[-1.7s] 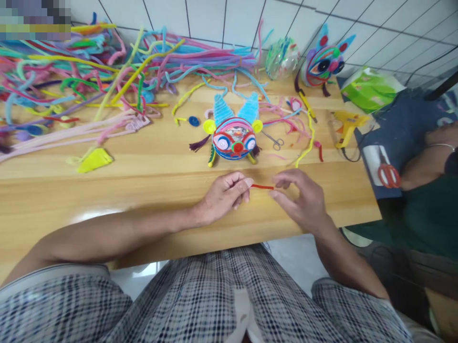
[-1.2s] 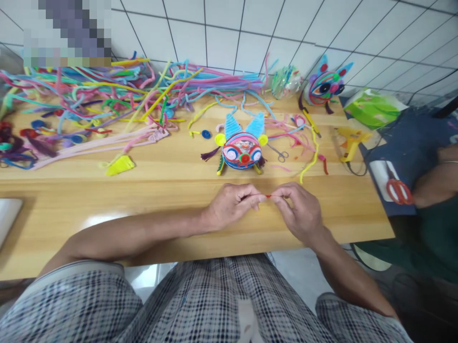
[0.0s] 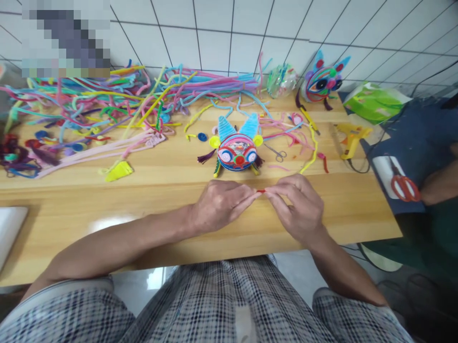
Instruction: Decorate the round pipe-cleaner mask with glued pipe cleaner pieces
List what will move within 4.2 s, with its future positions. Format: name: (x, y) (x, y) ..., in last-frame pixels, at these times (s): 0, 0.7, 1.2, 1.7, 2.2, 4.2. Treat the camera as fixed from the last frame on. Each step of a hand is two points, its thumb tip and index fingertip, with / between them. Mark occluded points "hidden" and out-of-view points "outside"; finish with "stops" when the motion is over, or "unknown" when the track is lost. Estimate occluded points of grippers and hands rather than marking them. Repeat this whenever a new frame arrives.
short red pipe cleaner piece: (260, 191) (243, 157) (234, 141) (236, 138) (237, 139) (251, 192)
left hand: (258, 195)/(252, 199) (229, 161)/(226, 143) (223, 139)/(215, 126) (230, 144)/(223, 130) (228, 142)/(225, 133) unknown
right hand: (268, 189)/(262, 192) (264, 158)/(256, 162) (254, 143)/(247, 148) (254, 143)/(247, 143) (258, 148)/(244, 147) (281, 183)/(278, 184)

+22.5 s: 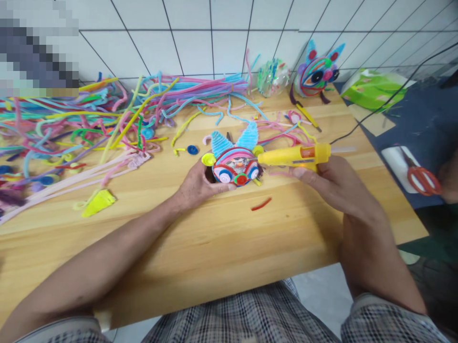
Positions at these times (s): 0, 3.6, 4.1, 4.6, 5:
yellow hot glue gun: (297, 155) (295, 155) (282, 157) (287, 158) (290, 158)
right hand: (287, 170)/(300, 178) (284, 173)/(295, 178) (268, 173)/(305, 185) unknown

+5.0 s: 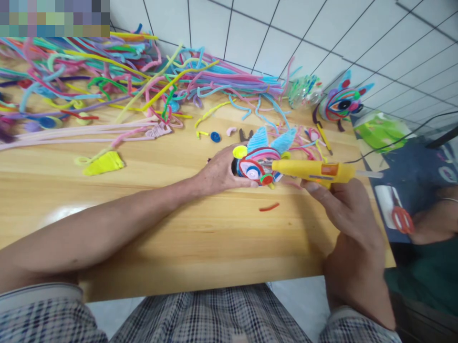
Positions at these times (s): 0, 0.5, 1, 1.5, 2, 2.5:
right hand: (300, 182)/(298, 187) (298, 180)/(304, 191) (297, 179)/(305, 193) (298, 182)/(303, 192) (302, 187)/(300, 182) (299, 188)/(297, 181)

